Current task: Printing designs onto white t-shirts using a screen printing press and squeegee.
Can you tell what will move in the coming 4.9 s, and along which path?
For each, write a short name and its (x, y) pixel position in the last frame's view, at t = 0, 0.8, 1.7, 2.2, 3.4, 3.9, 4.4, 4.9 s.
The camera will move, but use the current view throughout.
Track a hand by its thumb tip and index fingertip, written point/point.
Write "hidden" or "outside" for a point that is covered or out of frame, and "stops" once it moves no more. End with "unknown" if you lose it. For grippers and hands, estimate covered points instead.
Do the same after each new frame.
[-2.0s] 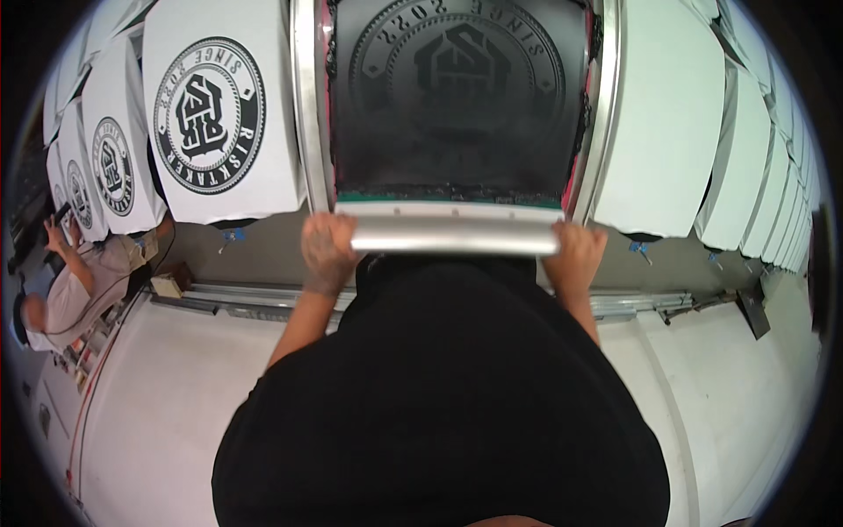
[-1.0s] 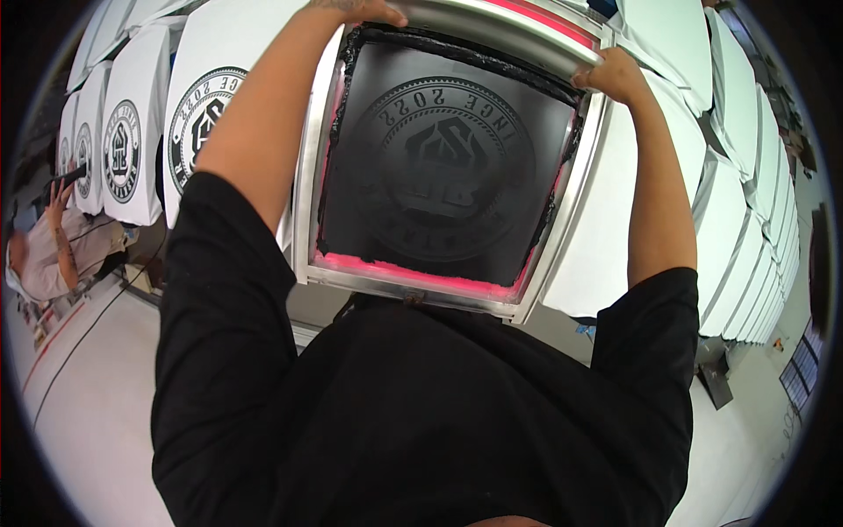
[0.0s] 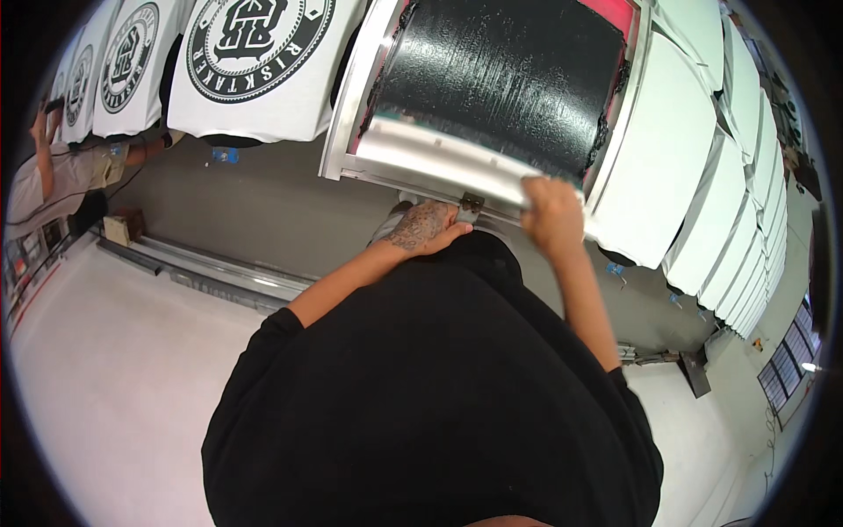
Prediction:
aluminum squeegee with green blade: (472, 161) (627, 133) (703, 370) (696, 378) (700, 250) (699, 250) (695, 245) (717, 259)
metal-framed pink printing screen: (498, 72) (500, 95) (654, 261) (648, 264) (637, 189) (632, 186) (640, 178) (641, 176)
left hand: (469, 232)/(447, 232) (371, 128)/(355, 149) (550, 247)/(537, 219) (550, 256)/(535, 230) (581, 230)/(557, 227) (567, 224)/(545, 224) (594, 243)/(570, 215) (612, 309)/(607, 302)
right hand: (532, 210)/(526, 187) (636, 154)/(622, 153) (699, 389)/(689, 378) (688, 396)/(680, 385) (699, 269)/(689, 259) (696, 265)/(685, 254) (695, 259)/(685, 248) (717, 274)/(708, 261)

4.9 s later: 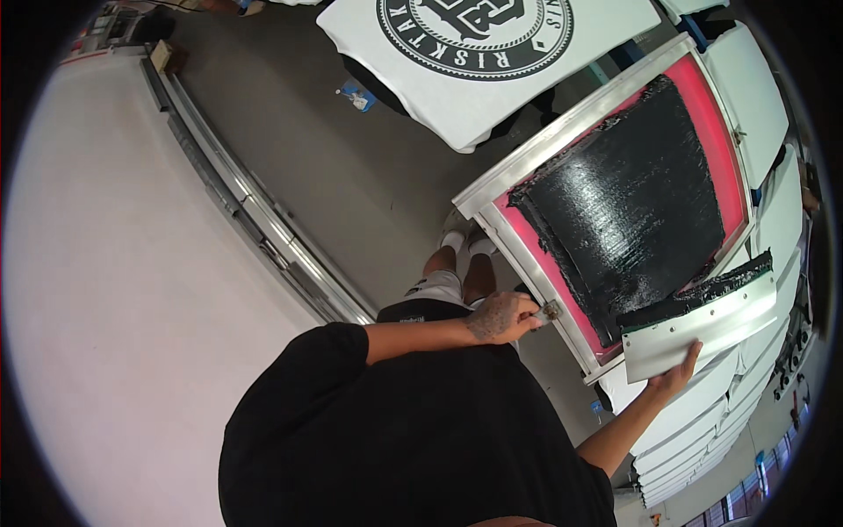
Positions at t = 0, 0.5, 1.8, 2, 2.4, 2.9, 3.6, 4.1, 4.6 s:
aluminum squeegee with green blade: (702, 325) (710, 315) (675, 228) (646, 273) (583, 304) (552, 305) (703, 193) (551, 308) (674, 200)
metal-framed pink printing screen: (630, 204) (639, 218) (631, 208) (625, 221) stops
left hand: (537, 325)/(533, 315) (540, 324)/(532, 324) (631, 159)/(659, 137) (610, 201)/(640, 193) (517, 226)/(546, 209) (484, 226)/(507, 216) (678, 127)/(683, 106) (484, 231)/(497, 217) (634, 109)/(657, 112)
right hand: (699, 342)/(689, 329) (707, 340)/(698, 326) (678, 294)/(689, 273) (653, 334)/(666, 311) (612, 374)/(626, 364) (585, 369)/(593, 361) (709, 269)/(715, 273) (590, 366)/(596, 362) (687, 285)/(692, 274)

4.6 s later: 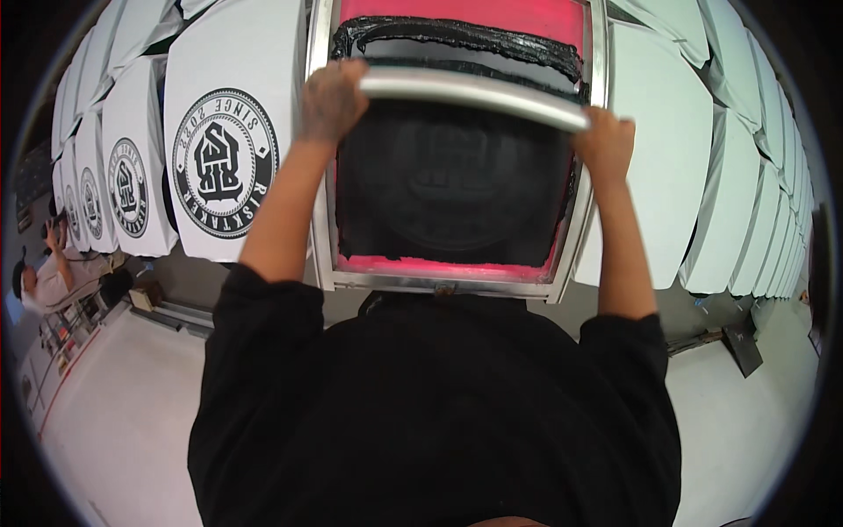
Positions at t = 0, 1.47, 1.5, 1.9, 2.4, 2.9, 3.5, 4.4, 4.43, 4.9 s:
aluminum squeegee with green blade: (472, 91) (445, 241) (441, 253) (457, 187) (470, 79) (456, 241) (451, 252) (446, 284) (446, 282) (468, 155)
metal-framed pink printing screen: (456, 136) (457, 143) (456, 142) (460, 137) (457, 153) stops
left hand: (354, 83)/(359, 67) (453, 300)/(440, 303) (453, 298)/(440, 302) (451, 301)/(432, 303) (385, 136)/(354, 106) (347, 238)/(344, 223) (354, 243)/(355, 238) (351, 279)/(353, 265) (350, 279)/(353, 265) (357, 144)/(360, 137)
right hand: (588, 129)/(585, 113) (510, 250)/(494, 230) (502, 277)/(483, 257) (517, 218)/(512, 195) (519, 104)/(507, 83) (572, 258)/(568, 239) (552, 270)/(550, 262) (540, 295)/(540, 285) (542, 291)/(542, 282) (577, 181)/(573, 168)

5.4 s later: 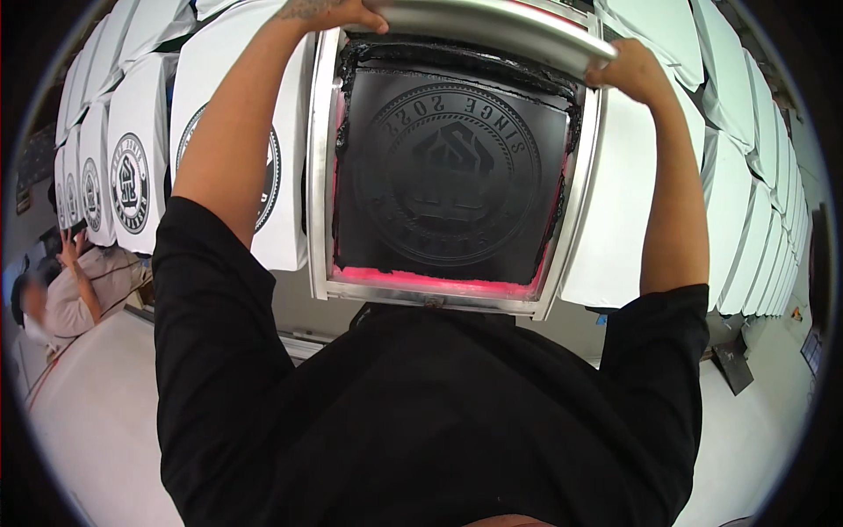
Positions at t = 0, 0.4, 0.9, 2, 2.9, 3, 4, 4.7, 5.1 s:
aluminum squeegee with green blade: (487, 26) (463, 24) (440, 67) (578, 173) (682, 246) (683, 240) (681, 193) (646, 260) (617, 306)
metal-framed pink printing screen: (452, 158) (452, 158) (455, 153) (443, 150) (592, 190) (590, 188) (595, 183) (590, 186) (596, 195)
left hand: (380, 33)/(362, 10) (395, 98)/(371, 103) (439, 323)/(427, 323) (323, 245)/(321, 259) (516, 270)/(497, 273) (508, 272)/(494, 277) (596, 339)/(588, 327) (586, 329)/(578, 329) (596, 319)/(596, 308)
right hand: (596, 75)/(606, 65) (564, 68)/(575, 45) (513, 93)/(509, 77) (591, 192)/(576, 188) (688, 262)/(676, 255) (687, 255)/(675, 249) (692, 219)/(689, 206) (669, 275)/(667, 260) (642, 316)/(641, 304)

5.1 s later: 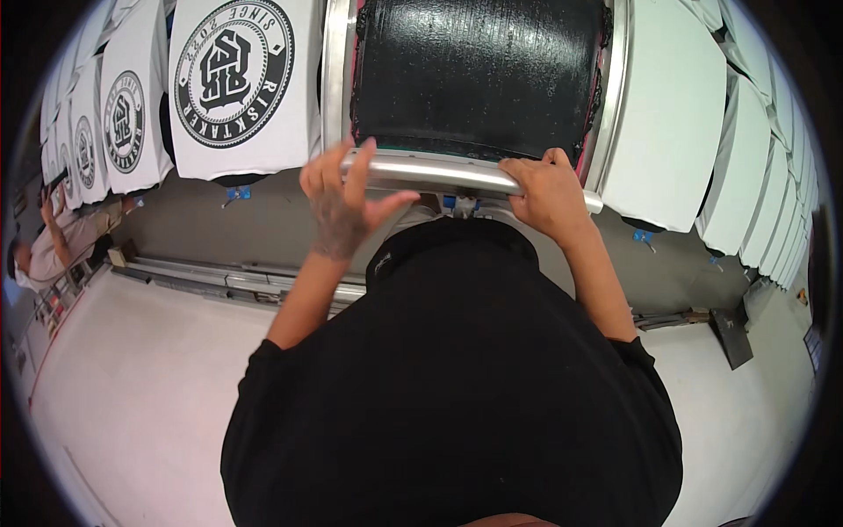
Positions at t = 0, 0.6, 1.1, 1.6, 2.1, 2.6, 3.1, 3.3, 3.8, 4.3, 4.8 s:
aluminum squeegee with green blade: (464, 173) (466, 192) outside (468, 187) (489, 28) outside outside outside (460, 179) outside (480, 71)
left hand: (401, 182)/(373, 158) (362, 188)/(365, 177) outside (362, 181)/(365, 169) (369, 15)/(378, 4) outside (453, 224)/(437, 231) (469, 223)/(450, 230) (469, 210)/(456, 220) (433, 122)/(413, 124) (371, 77)/(361, 56)
right hand: (520, 191)/(510, 169) (559, 214)/(561, 205) (596, 5)/(608, 1) (568, 209)/(568, 196) (596, 70)/(594, 57) outside outside outside (522, 203)/(509, 179) outside (589, 110)/(586, 84)

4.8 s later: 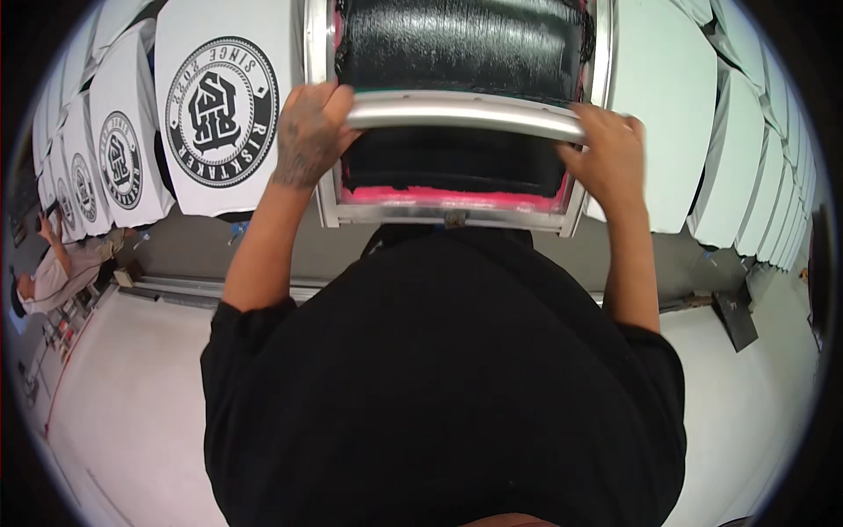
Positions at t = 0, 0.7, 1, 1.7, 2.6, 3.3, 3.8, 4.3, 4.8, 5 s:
aluminum squeegee with green blade: (464, 113) (456, 205) (469, 18) (460, 207) outside outside (454, 209) outside outside outside
metal-framed pink printing screen: (458, 82) (458, 82) (458, 82) (458, 82) (458, 82) (458, 69) (455, 84) (457, 46) stops
left hand: (360, 122)/(349, 104) (356, 208)/(359, 195) (350, 18)/(349, 6) (359, 214)/(363, 206) outside (462, 244)/(446, 247) (467, 235)/(450, 229) (430, 257)/(410, 268) (406, 249)/(401, 254) (395, 245)/(391, 248)
right hand: (572, 141)/(569, 117) (554, 220)/(552, 210) (583, 57)/(585, 40) (556, 224)/(557, 214) outside outside (505, 222)/(495, 210) outside outside outside

